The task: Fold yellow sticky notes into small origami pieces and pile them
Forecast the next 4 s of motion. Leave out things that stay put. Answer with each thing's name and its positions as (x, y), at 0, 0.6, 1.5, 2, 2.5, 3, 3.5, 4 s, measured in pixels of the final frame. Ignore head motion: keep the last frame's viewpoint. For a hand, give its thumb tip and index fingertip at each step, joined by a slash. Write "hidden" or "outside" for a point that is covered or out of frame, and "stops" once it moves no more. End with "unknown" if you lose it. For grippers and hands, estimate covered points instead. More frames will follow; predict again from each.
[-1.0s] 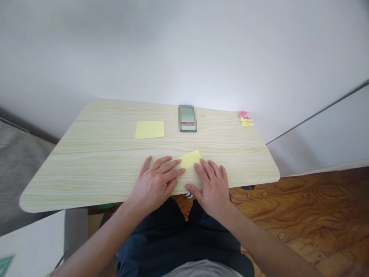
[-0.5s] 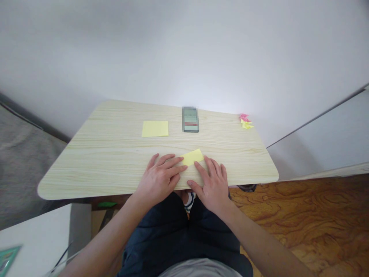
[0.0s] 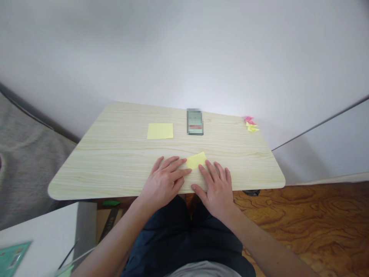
folded yellow sticky note: (196, 161) (197, 163) (197, 160) (198, 131) (195, 127) (193, 137) (195, 138) (197, 137)
left hand: (182, 177)/(191, 172) (190, 174)/(193, 169) (191, 164)/(195, 162) (197, 136)/(196, 127) (192, 136)/(191, 132) (192, 133)/(190, 128) (193, 138)/(193, 133) (196, 139)/(194, 139)
right hand: (195, 186)/(200, 167) (197, 185)/(200, 169) (201, 165)/(197, 161) (203, 134)/(202, 133) (200, 135)/(199, 132) (198, 141)/(198, 142) (200, 136)/(201, 135) (201, 135)/(203, 134)

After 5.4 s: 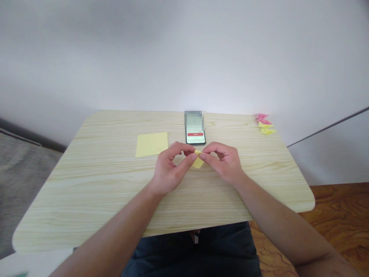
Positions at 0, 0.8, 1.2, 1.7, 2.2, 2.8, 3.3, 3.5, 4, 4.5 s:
left hand: (196, 157)/(196, 154) (196, 155)/(194, 155) (195, 156)/(192, 155) (195, 155)/(191, 154) (194, 156)/(191, 155) (195, 154)/(191, 154) (195, 155)/(192, 157) (195, 154)/(191, 156) (191, 149)/(188, 152) (191, 148)/(189, 152)

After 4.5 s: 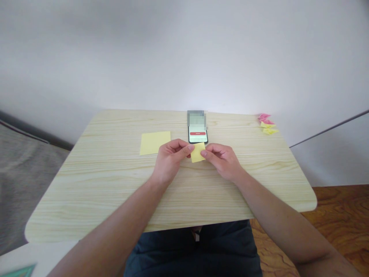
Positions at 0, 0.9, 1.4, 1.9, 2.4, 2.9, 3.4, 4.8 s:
left hand: (194, 147)/(192, 150) (198, 150)/(195, 154) (196, 147)/(191, 152) (192, 144)/(188, 149) (195, 147)/(191, 152) (198, 149)/(196, 153) (199, 150)/(196, 155) (195, 148)/(194, 142)
right hand: (202, 153)/(203, 159) (203, 154)/(208, 163) (201, 155)/(204, 165) (200, 156)/(202, 165) (200, 158)/(202, 164) (205, 150)/(204, 159) (202, 151)/(205, 158) (204, 153)/(205, 146)

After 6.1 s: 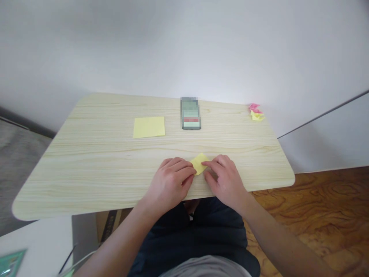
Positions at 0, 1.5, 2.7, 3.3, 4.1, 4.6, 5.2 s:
left hand: (193, 174)/(198, 174) (194, 172)/(193, 174) (193, 171)/(193, 172) (190, 174)/(189, 172) stops
right hand: (207, 172)/(202, 165) (204, 175)/(205, 176) (204, 176)/(201, 174) (203, 175)/(201, 174) (198, 174)/(201, 177) (199, 175)/(195, 171) (203, 175)/(198, 172)

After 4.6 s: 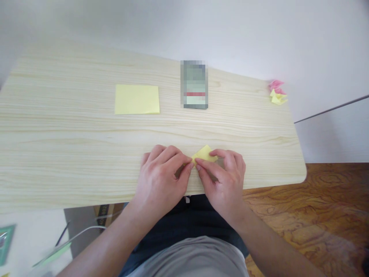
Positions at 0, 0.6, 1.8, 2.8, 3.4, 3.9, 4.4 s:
folded yellow sticky note: (203, 155) (202, 157) (200, 170) (200, 170) (200, 169) stops
left hand: (190, 164)/(190, 166) (190, 163)/(190, 164) (192, 151)/(194, 147) (195, 183)/(200, 174) (192, 176)/(198, 177) (191, 174)/(198, 175) (195, 175)/(196, 178)
right hand: (201, 167)/(197, 162) (206, 168)/(201, 164) (210, 194)/(202, 184) (211, 186)/(206, 178) (212, 182)/(208, 180) (209, 173)/(209, 172) (208, 172)/(210, 173)

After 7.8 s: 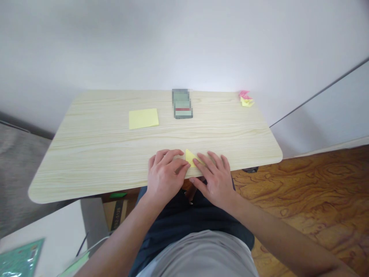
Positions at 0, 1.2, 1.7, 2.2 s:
folded yellow sticky note: (191, 158) (193, 161) (190, 133) (178, 120)
left hand: (187, 164)/(188, 167) (188, 170)/(192, 162) (186, 132)/(190, 130) (176, 115)/(178, 113)
right hand: (193, 180)/(194, 161) (203, 170)/(197, 168) (195, 137)/(191, 134) (184, 113)/(183, 109)

